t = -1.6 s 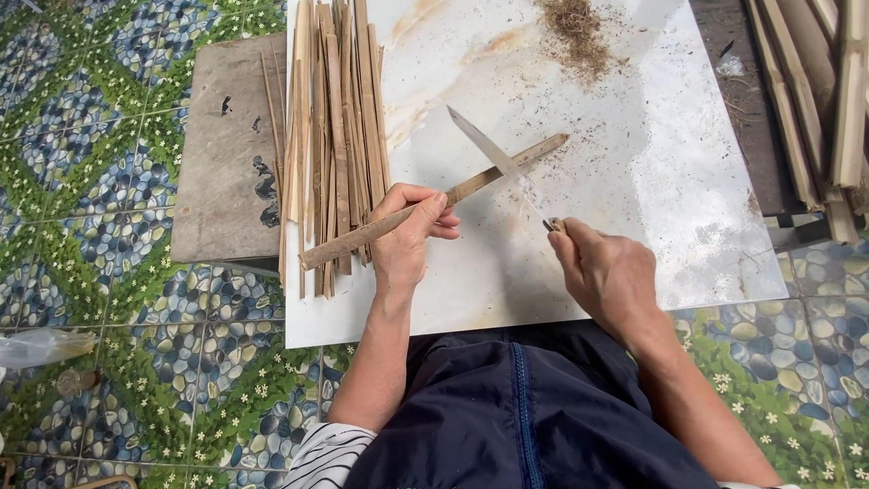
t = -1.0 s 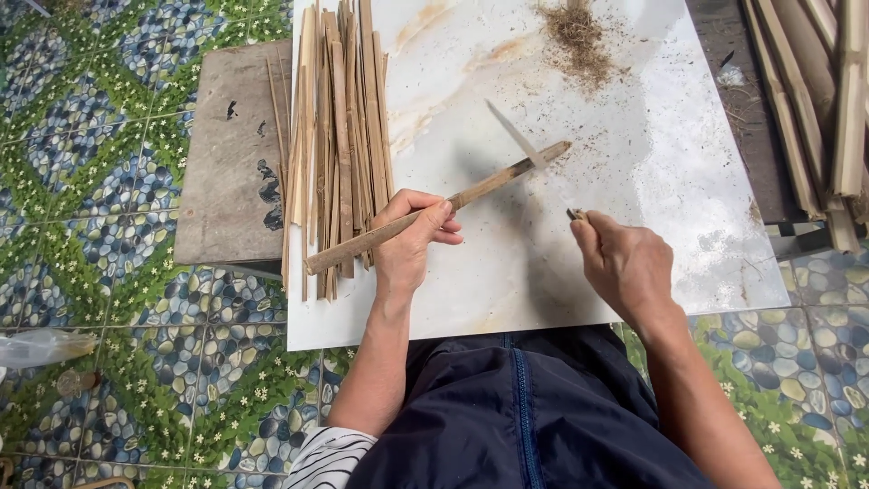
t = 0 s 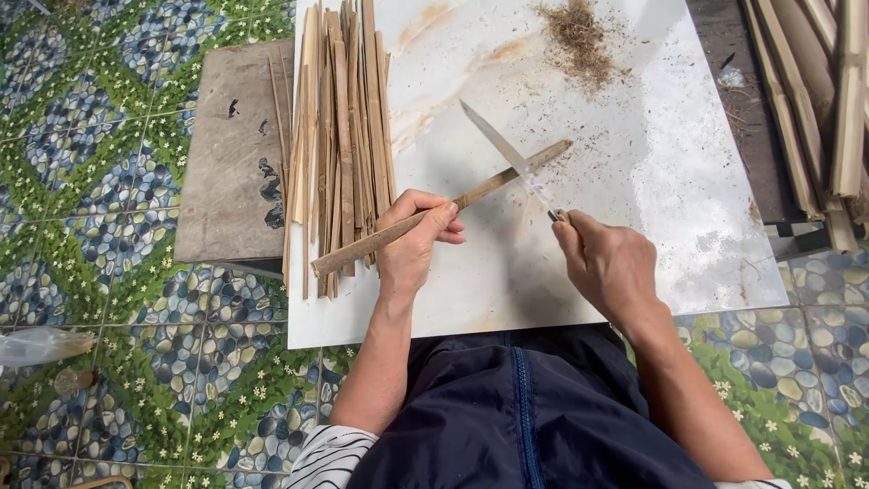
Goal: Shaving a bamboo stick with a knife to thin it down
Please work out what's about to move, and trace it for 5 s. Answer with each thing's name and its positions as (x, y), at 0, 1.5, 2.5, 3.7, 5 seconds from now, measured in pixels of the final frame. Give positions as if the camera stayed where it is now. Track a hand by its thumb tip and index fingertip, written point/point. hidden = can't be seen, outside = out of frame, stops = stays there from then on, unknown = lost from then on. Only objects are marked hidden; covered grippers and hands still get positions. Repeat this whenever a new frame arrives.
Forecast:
steel knife: (523, 168) (526, 166) (522, 170) (495, 190) (489, 196)
left hand: (453, 206)/(450, 206) (455, 207)/(452, 208) (442, 202)/(441, 202) (445, 202)/(443, 200) (434, 195)/(433, 195)
right hand: (563, 219)/(569, 243) (560, 212)/(562, 231) (556, 224)/(560, 244) (542, 247)/(548, 255) (533, 254)/(536, 251)

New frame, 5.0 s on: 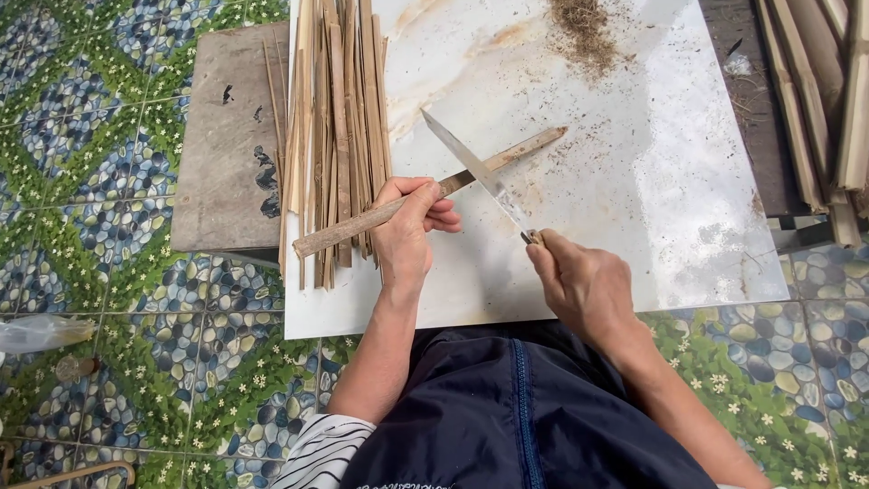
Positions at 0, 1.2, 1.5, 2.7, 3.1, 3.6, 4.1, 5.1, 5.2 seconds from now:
steel knife: (492, 186) (529, 159) (518, 169) (533, 162) (546, 160) (531, 164) (530, 164) (469, 203) (524, 170)
left hand: (435, 186)/(434, 186) (435, 192)/(436, 186) (440, 201)/(444, 191) (428, 206)/(432, 202) (431, 208)/(433, 202) (431, 206)/(433, 202) (427, 206)/(429, 202) (445, 205)/(438, 199) (444, 204)/(438, 199)
right hand: (535, 246)/(539, 243) (566, 210)/(570, 229) (556, 227)/(558, 231) (572, 212)/(572, 234) (587, 212)/(585, 221) (564, 219)/(571, 239) (573, 214)/(570, 229) (523, 270)/(521, 248) (557, 233)/(558, 220)

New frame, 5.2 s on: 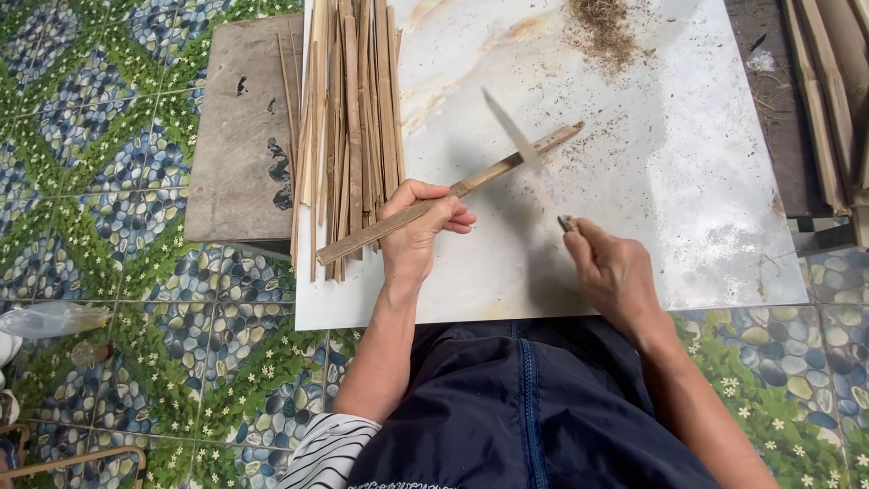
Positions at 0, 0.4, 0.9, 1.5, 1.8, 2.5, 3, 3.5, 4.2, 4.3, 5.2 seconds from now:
steel knife: (536, 168) (567, 152) (517, 181) (532, 167) (535, 162) (476, 194) (469, 205) (479, 195) (497, 187) (492, 186) (569, 159)
right hand: (569, 234)/(570, 220) (595, 211)/(593, 205) (557, 245)/(556, 233) (572, 225)/(569, 217) (572, 213)/(572, 210) (524, 256)/(518, 239) (522, 264)/(517, 241) (526, 264)/(526, 241) (544, 248)/(541, 234) (532, 251)/(534, 236) (595, 213)/(591, 209)

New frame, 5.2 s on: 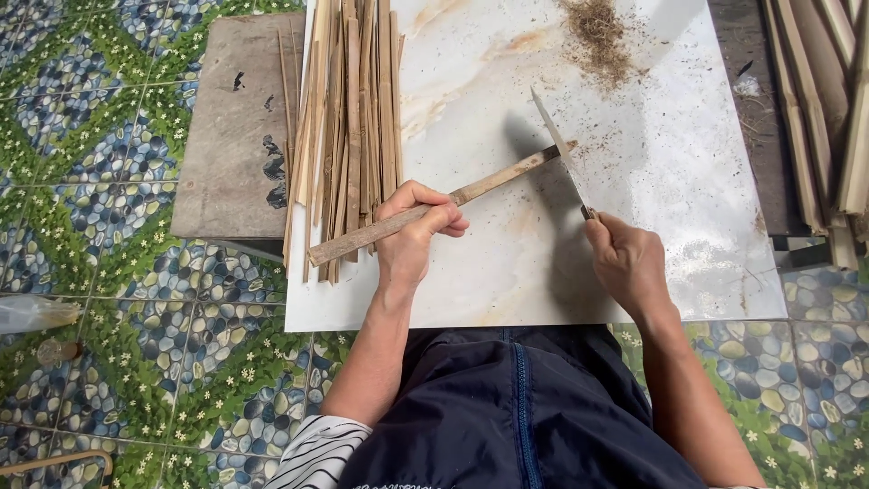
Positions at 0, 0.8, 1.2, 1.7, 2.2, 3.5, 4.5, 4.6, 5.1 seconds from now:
flat bamboo strip: (444, 202) (440, 191) (437, 185) (443, 179) (437, 177) (457, 176) (455, 165) (445, 148) (434, 78)
steel knife: (569, 166) (557, 157) (571, 161) (521, 183) (556, 164) (566, 170) (574, 167) (585, 156) (512, 84)
left hand: (453, 210)/(448, 205) (448, 200)/(444, 190) (451, 196)/(452, 190) (460, 185)/(456, 185) (456, 183)/(452, 183) (470, 186)/(460, 186) (469, 179)/(458, 185) (457, 166)/(437, 166) (460, 90)/(435, 81)
right hand: (593, 220)/(587, 215) (580, 224)/(575, 214) (597, 220)/(591, 214) (562, 246)/(559, 225) (582, 222)/(580, 215) (593, 231)/(586, 222) (603, 225)/(593, 222) (614, 216)/(600, 212) (515, 186)/(520, 160)

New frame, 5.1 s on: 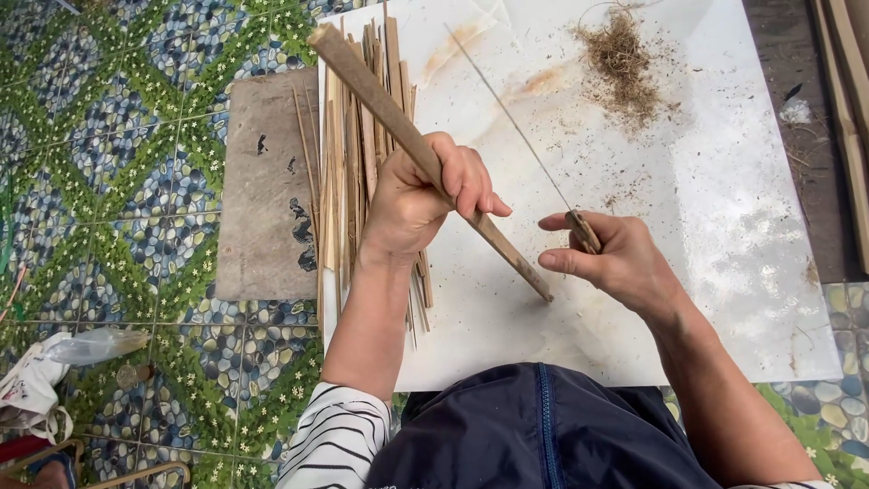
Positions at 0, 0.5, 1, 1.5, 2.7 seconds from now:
flat bamboo strip: (451, 187) (546, 164) (547, 227) (515, 216) (519, 228)
steel knife: (535, 155) (586, 109) (610, 143) (544, 220) (567, 225)
left hand: (479, 194)/(452, 194) (516, 184)/(523, 161) (511, 275)/(525, 235) (494, 260)/(498, 228) (490, 247)/(489, 241)
right hand: (542, 265)/(546, 230) (530, 220)/(541, 225) (580, 229)/(591, 224) (572, 282)/(575, 280) (588, 287)/(595, 311)

